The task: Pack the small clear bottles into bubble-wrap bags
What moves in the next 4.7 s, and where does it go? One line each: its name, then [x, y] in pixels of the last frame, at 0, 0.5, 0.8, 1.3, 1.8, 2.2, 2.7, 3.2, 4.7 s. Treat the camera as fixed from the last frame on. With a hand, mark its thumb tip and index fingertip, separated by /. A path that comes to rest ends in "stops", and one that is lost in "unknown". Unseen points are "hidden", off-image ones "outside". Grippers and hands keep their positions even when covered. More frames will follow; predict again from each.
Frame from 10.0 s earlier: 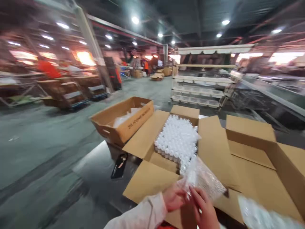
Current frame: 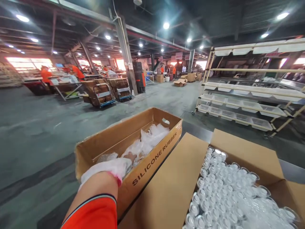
bunch of bubble-wrap bags: hidden [143, 129] [155, 170] outside outside outside stops

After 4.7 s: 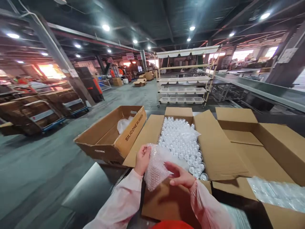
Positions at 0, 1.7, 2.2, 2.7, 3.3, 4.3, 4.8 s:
bubble-wrap bag: [159, 167] [211, 212] [230, 209] [238, 194] [203, 189] [195, 196] [195, 191]
small clear bottle: hidden hidden hidden hidden hidden [183, 198] [179, 189]
bubble-wrap bag: [189, 134] [189, 134] [179, 169] hidden hidden hidden hidden
right hand: [169, 182]/[163, 162] [213, 211]/[219, 215] [239, 197]/[234, 200] [257, 201]/[252, 197] [207, 178]/[204, 189] [192, 190]/[188, 187] [183, 196]/[179, 190]

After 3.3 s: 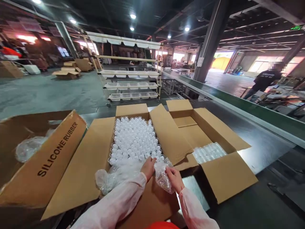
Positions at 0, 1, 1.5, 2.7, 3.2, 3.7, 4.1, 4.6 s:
bubble-wrap bag: [164, 175] [158, 187] [157, 183] [148, 178] [149, 181] [141, 193] [148, 175] [151, 184]
small clear bottle: hidden [147, 197] [141, 193] [145, 185] [153, 176] [145, 188] [154, 187] [153, 184]
left hand: [155, 167]/[157, 164] [151, 196]/[154, 187] [142, 192]/[145, 187] [146, 188]/[146, 186] [150, 187]/[151, 182] [137, 193]/[148, 172] [147, 188]/[151, 176] [147, 189]/[150, 186]
right hand: [165, 166]/[165, 176] [154, 184]/[151, 182] [146, 197]/[141, 193] [152, 202]/[147, 201] [146, 211]/[143, 212] [152, 194]/[151, 186] [157, 191]/[154, 184] [159, 196]/[158, 181]

